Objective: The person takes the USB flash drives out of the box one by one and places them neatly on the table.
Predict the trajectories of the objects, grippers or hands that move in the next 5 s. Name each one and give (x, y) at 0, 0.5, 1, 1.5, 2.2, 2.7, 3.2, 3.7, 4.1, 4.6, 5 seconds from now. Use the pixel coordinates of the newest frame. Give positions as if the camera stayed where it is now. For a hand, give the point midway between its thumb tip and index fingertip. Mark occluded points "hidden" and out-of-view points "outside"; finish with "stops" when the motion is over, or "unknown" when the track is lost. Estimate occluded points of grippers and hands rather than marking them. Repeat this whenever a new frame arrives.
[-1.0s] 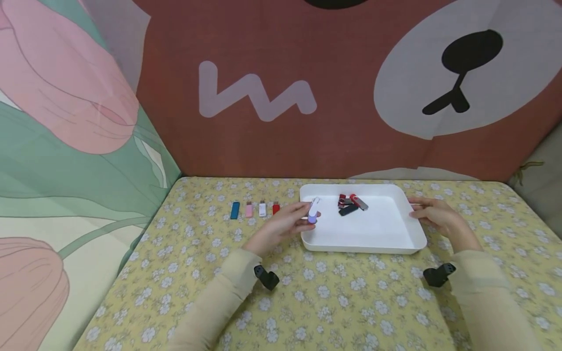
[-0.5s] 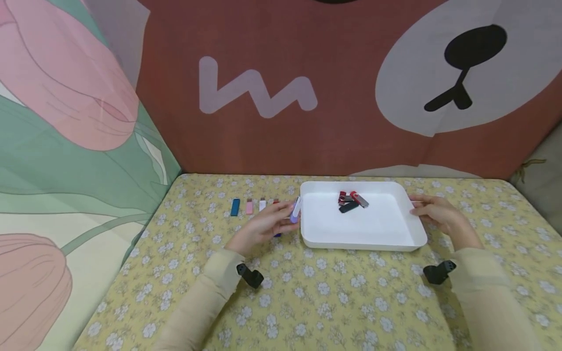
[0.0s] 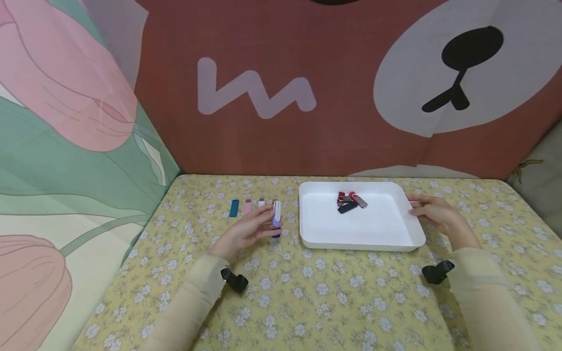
white and purple USB drive: (277, 214) (266, 214) (261, 218) (260, 224) (261, 227) stops
left hand: (277, 209) (265, 211) (262, 216) (261, 221) (263, 222) (262, 223) (273, 206) (305, 195) (331, 200) (341, 202) (345, 204)

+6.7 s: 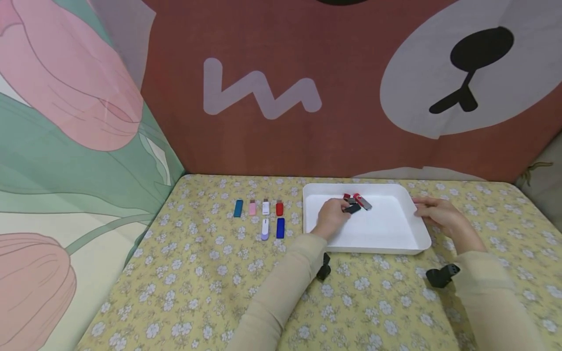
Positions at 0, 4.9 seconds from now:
black USB drive: (352, 209) (259, 217)
left hand: (352, 211) (263, 208)

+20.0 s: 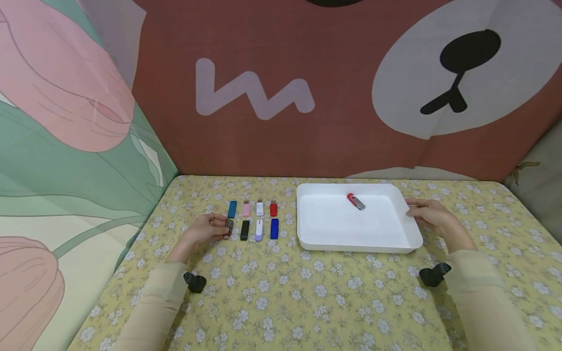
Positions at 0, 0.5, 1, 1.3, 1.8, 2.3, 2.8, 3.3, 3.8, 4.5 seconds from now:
left hand: (230, 225) (230, 225) (228, 226) (227, 226) (226, 222) (257, 204) (310, 203) (337, 206) (347, 207) (353, 207)

